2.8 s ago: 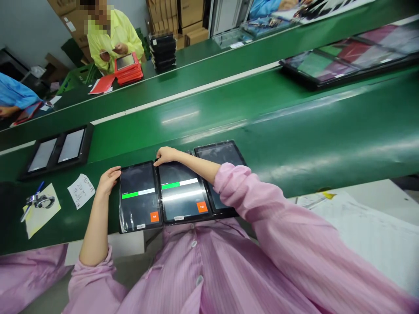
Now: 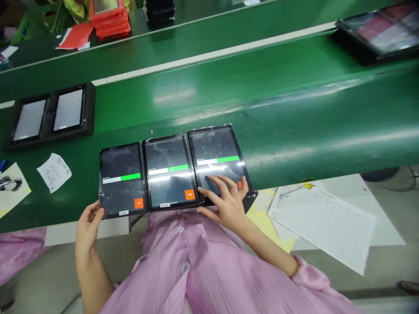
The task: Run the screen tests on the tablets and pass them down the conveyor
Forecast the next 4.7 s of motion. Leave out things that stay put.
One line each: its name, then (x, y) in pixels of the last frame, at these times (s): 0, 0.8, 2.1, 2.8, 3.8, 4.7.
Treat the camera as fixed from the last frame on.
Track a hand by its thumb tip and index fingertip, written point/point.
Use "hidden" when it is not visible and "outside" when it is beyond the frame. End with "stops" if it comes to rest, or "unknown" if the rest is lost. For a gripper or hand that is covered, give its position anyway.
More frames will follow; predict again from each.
left hand: (104, 208)/(100, 202) (155, 209)/(149, 197) (157, 210)/(152, 197) (102, 218)/(95, 205) (97, 205)/(94, 201) (137, 145)/(142, 144)
right hand: (195, 204)/(198, 190) (225, 191)/(218, 179) (204, 192)/(198, 185) (217, 185)/(212, 179) (246, 184)/(249, 204) (210, 202)/(207, 192)

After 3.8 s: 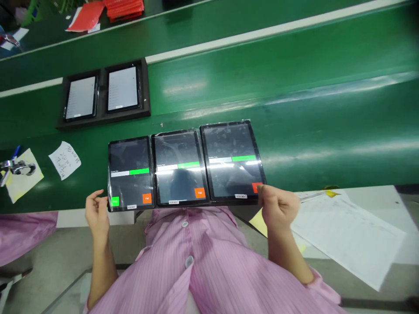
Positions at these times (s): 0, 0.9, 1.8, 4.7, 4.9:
black tray with three tablets: (180, 167) (180, 167) (178, 170) (169, 60) (169, 60)
black foam tray with two tablets: (103, 94) (103, 94) (103, 94) hidden (176, 167)
left hand: (105, 196)/(102, 191) (146, 138)/(151, 136) (148, 145)/(144, 137) (141, 211)/(157, 199) (121, 186)/(119, 175)
right hand: (264, 188)/(264, 209) (220, 203)/(218, 192) (253, 130)/(248, 125) unknown

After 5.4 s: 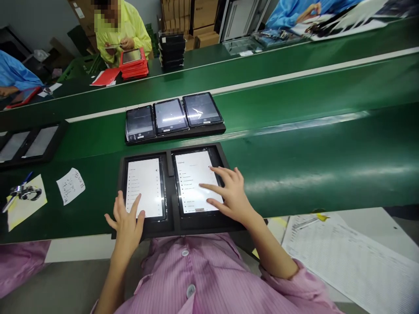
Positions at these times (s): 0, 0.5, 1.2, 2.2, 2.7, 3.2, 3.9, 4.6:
left hand: (138, 207)/(135, 194) (129, 204)/(121, 193) (128, 198)/(128, 184) (155, 166)/(157, 160) (165, 172)/(164, 159) (160, 169)/(158, 163) (144, 157)/(153, 155) (154, 152)/(157, 157)
right hand: (202, 199)/(198, 187) (199, 201)/(195, 189) (201, 183)/(202, 177) (197, 165)/(195, 158) (198, 165)/(195, 162) (203, 158)/(195, 155) (208, 152)/(200, 157) (217, 158)/(207, 149)

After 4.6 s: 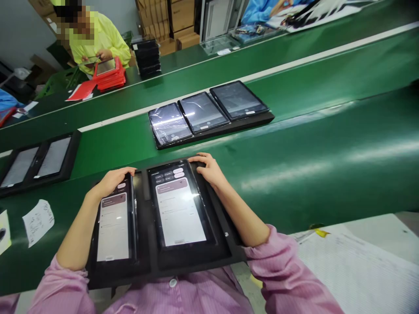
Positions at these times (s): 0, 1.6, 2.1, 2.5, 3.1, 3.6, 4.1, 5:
left hand: (125, 173)/(132, 177) (145, 190)/(142, 175) (141, 188)/(141, 178) (140, 185)/(143, 178) (123, 212)/(134, 173) (103, 200)/(115, 176) (122, 193)/(126, 172) (103, 196)/(114, 173)

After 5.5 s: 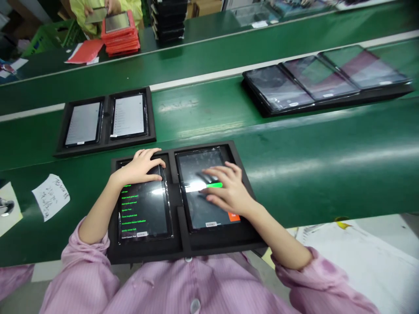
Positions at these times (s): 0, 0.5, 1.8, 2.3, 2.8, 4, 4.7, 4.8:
black foam tray with two tablets: (177, 199) (177, 199) (176, 209) (161, 181) (160, 112) stops
black foam tray with two tablets: (106, 120) (106, 120) (116, 120) (89, 130) (177, 201) (175, 187) stops
left hand: (163, 178)/(163, 170) (166, 173)/(164, 168) (171, 222)/(185, 215) (181, 193)/(179, 174) (107, 180)/(104, 176) (131, 214)/(114, 186) (130, 217)/(122, 192) (128, 216)/(119, 192)
right hand: (208, 194)/(202, 189) (234, 172)/(223, 157) (169, 105)/(167, 115) (150, 138)/(143, 132) (256, 208)/(233, 202) (222, 191)/(208, 177) (207, 200)/(200, 187) (214, 192)/(208, 180)

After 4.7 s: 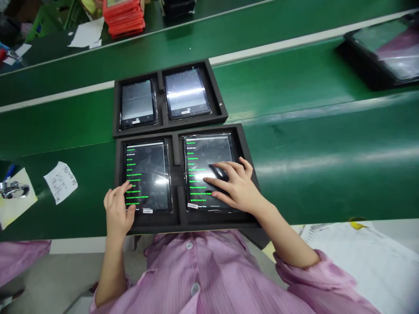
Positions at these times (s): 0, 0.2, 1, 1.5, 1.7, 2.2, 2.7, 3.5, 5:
black foam tray with two tablets: (178, 179) (178, 179) (178, 179) (178, 183) (177, 187) (179, 199) stops
left hand: (133, 205)/(126, 182) (131, 204)/(123, 181) (137, 194)/(123, 175) (133, 194)/(118, 175) (131, 195)/(117, 175) (137, 189)/(129, 175) (152, 154)/(155, 150) (146, 143)/(153, 143) (123, 144)/(122, 147)
right hand: (211, 192)/(204, 180) (219, 185)/(212, 172) (213, 181)/(211, 162) (241, 158)/(243, 139) (238, 160)/(240, 139) (234, 162)/(228, 149) (213, 146)/(208, 143) (208, 138)/(204, 132) (208, 201)/(199, 186)

